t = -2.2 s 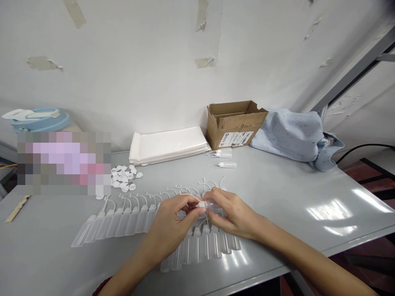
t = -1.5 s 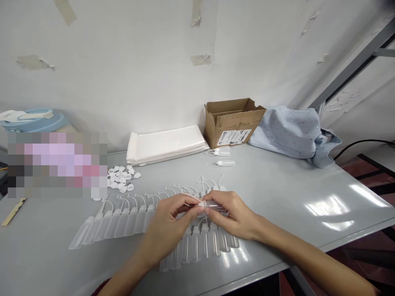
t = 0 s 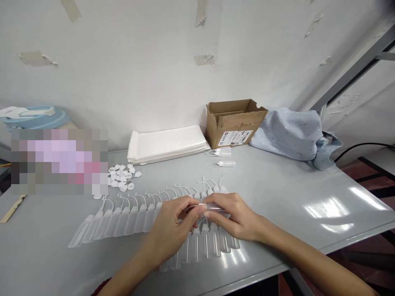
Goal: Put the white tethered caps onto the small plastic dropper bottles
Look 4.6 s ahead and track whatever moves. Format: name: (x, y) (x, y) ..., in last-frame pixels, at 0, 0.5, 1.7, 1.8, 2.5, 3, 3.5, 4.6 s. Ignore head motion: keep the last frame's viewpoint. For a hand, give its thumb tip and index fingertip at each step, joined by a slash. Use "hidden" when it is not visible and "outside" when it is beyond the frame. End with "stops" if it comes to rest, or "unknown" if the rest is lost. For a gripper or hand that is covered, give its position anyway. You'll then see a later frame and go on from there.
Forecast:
small translucent dropper bottle: (211, 208) (212, 207) (206, 201) (205, 203) (209, 199) (207, 199) (243, 155) (229, 158)
left hand: (204, 206)/(205, 217) (204, 208)/(205, 215) (196, 195)/(196, 218) (195, 194)/(196, 218) (200, 205)/(200, 213) (200, 203)/(200, 211) (129, 177)/(128, 175) (139, 179)/(137, 179)
right hand: (206, 213)/(202, 213) (208, 206)/(204, 202) (210, 205)/(200, 197) (209, 206)/(200, 198) (210, 197)/(204, 203) (209, 198)/(203, 202) (238, 155)/(235, 149) (228, 213)/(219, 189)

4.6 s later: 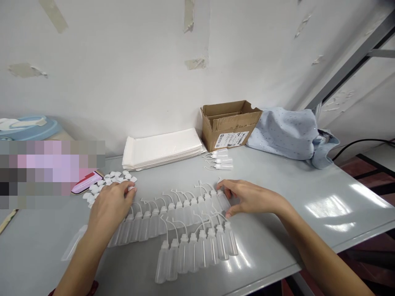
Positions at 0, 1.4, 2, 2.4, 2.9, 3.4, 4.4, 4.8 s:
small translucent dropper bottle: (223, 201) (212, 203) (208, 215) (210, 215) (210, 216) (208, 223) (210, 217) (209, 220)
small white cap: (131, 187) (190, 208) (194, 211) (198, 212) (198, 213) (201, 224) (205, 217) (205, 220)
left hand: (134, 186)/(133, 185) (193, 209)/(192, 207) (196, 217)/(199, 210) (195, 215)/(208, 209) (196, 214)/(204, 213) (201, 220)/(209, 223) (199, 221)/(211, 216) (203, 216)/(197, 241)
right hand: (226, 218)/(217, 192) (209, 205)/(198, 205) (203, 212)/(202, 218) (201, 209)/(206, 217) (201, 213)/(205, 219) (196, 228)/(205, 228) (209, 203)/(202, 212) (209, 210)/(200, 215)

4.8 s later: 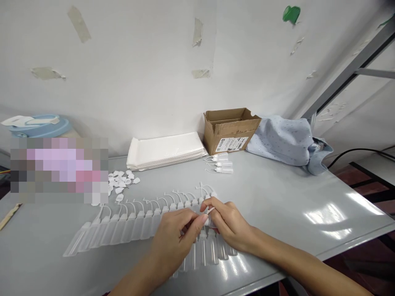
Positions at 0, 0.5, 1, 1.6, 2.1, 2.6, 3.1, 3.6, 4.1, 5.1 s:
small translucent dropper bottle: (209, 220) (208, 221) (210, 222) (210, 221) (210, 225) (210, 226) (210, 224) (208, 215) (207, 207) (225, 176)
small white cap: (206, 220) (204, 220) (207, 222) (206, 220) (207, 225) (207, 225) (207, 224) (203, 214) (200, 207) (217, 176)
left hand: (205, 215)/(199, 239) (201, 226)/(206, 225) (205, 218)/(195, 235) (202, 225)/(209, 220) (207, 226)/(201, 243) (207, 229)/(199, 246) (204, 230)/(207, 232) (199, 215)/(202, 218) (192, 207)/(197, 211) (129, 178)/(130, 179)
right hand: (210, 210)/(202, 215) (208, 207)/(200, 215) (209, 210)/(199, 212) (207, 203)/(200, 214) (207, 212)/(201, 217) (204, 214)/(200, 222) (206, 209)/(205, 220) (206, 206)/(200, 213) (206, 202)/(198, 208) (222, 177)/(219, 174)

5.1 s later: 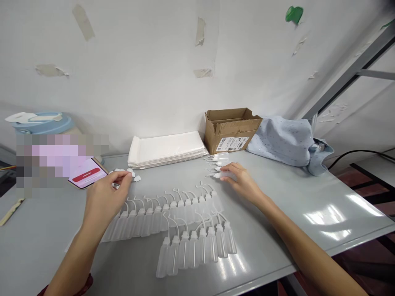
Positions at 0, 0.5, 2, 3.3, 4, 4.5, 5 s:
small translucent dropper bottle: (217, 202) (217, 202) (219, 191) (209, 210) (210, 211) stops
small white cap: hidden (137, 179) (146, 181) (199, 208) (198, 211) stops
left hand: (130, 175)/(131, 177) (134, 180)/(137, 177) (148, 182)/(149, 179) (199, 210)/(204, 213) (200, 212)/(201, 219) (200, 211)/(201, 223) (200, 211)/(201, 218)
right hand: (222, 176)/(220, 173) (224, 176)/(225, 175) (220, 191)/(219, 186) (202, 211)/(201, 213) stops

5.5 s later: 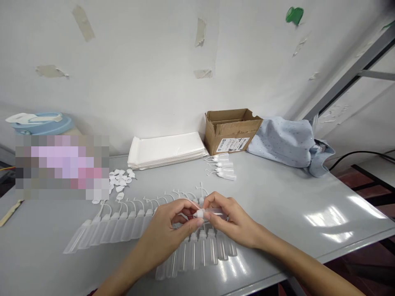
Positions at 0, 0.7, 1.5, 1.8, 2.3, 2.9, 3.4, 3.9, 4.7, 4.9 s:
small translucent dropper bottle: (210, 214) (210, 216) (208, 216) (208, 214) (204, 207) (204, 204) (215, 188) (226, 179) stops
small white cap: (200, 214) (200, 215) (200, 215) (200, 214) (193, 209) (194, 206) (207, 185) (219, 179) stops
left hand: (201, 217)/(201, 218) (202, 214)/(199, 231) (198, 219)/(202, 223) (196, 217)/(203, 218) (193, 204)/(189, 230) (191, 208)/(190, 221) (186, 199)/(187, 203) (152, 181)/(152, 183) (115, 185)/(114, 186) (120, 189)/(113, 197)
right hand: (204, 214)/(205, 214) (204, 216)/(207, 214) (205, 215)/(208, 213) (206, 213)/(207, 208) (207, 208)/(204, 203) (207, 205)/(206, 206) (213, 191)/(211, 187) (225, 182)/(223, 180) stops

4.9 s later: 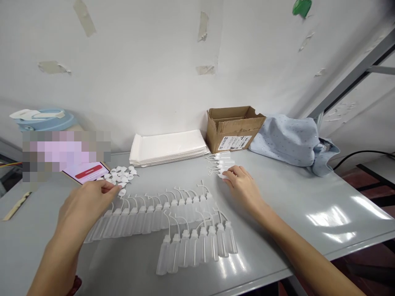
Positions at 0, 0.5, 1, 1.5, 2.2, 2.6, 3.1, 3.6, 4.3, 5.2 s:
small translucent dropper bottle: (231, 238) (231, 238) (231, 238) (231, 238) (231, 238) (232, 233) (207, 219) (205, 218) (205, 212) (203, 215)
small white cap: hidden (126, 187) (131, 184) (133, 183) (138, 183) (144, 183) (195, 204) (196, 203) (199, 206) (198, 211)
left hand: (122, 186)/(115, 193) (131, 187)/(124, 199) (135, 184)/(129, 193) (137, 183)/(132, 189) (142, 183)/(137, 189) (148, 182)/(142, 190) (196, 204)/(196, 208) (197, 201)/(198, 207) (198, 207)/(203, 206) (197, 209)/(197, 208)
right hand: (227, 178)/(223, 179) (215, 191)/(211, 193) (221, 217)/(203, 199) (230, 230)/(222, 215) (235, 255)/(237, 235) (238, 245)/(236, 232) (216, 239)/(200, 203) (216, 234)/(198, 208) (205, 222)/(200, 208) (204, 220)/(197, 214)

